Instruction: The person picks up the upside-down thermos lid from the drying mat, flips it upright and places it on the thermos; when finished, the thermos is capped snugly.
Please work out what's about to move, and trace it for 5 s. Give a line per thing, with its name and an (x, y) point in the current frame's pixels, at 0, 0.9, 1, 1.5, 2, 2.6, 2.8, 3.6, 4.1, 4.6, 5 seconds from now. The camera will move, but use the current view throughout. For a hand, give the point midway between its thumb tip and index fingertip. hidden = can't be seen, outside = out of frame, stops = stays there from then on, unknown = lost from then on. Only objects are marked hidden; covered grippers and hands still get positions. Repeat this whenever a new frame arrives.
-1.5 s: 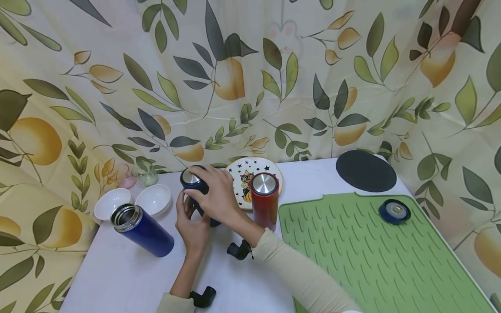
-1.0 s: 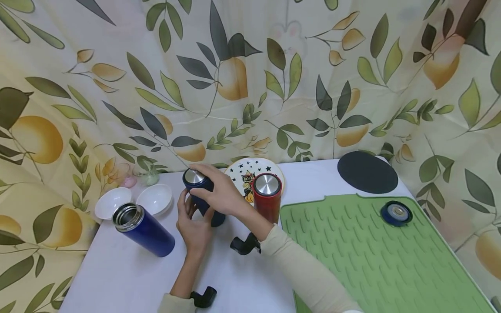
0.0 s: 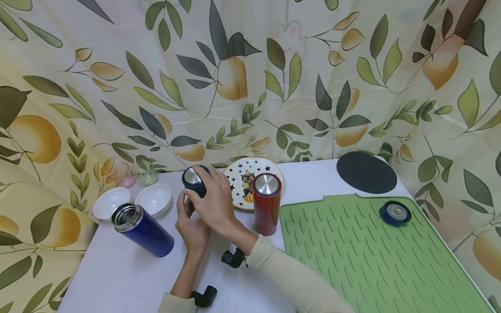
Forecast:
blue thermos lid with black top: (395, 213) (395, 213) (395, 213) (395, 213) (395, 213) (395, 213) (394, 212) (381, 208) (342, 206) (325, 225) (325, 218)
left hand: (207, 198) (208, 196) (208, 196) (206, 196) (234, 203) (396, 206) (398, 209) (390, 208) (354, 209) (336, 227) (326, 212)
right hand: (198, 177) (197, 177) (196, 177) (200, 186) (358, 197) (408, 193) (405, 196) (390, 198) (353, 196) (337, 214) (337, 207)

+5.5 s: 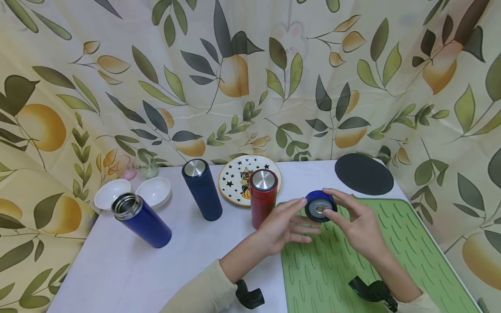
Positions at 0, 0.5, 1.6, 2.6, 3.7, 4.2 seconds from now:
blue thermos lid with black top: (320, 206) (317, 203) (324, 210) (136, 195) (116, 201) (114, 200)
left hand: (318, 200) (319, 199) (321, 211) (135, 215) (141, 217) (142, 217)
right hand: (333, 202) (330, 199) (331, 210) (142, 197) (120, 202) (118, 199)

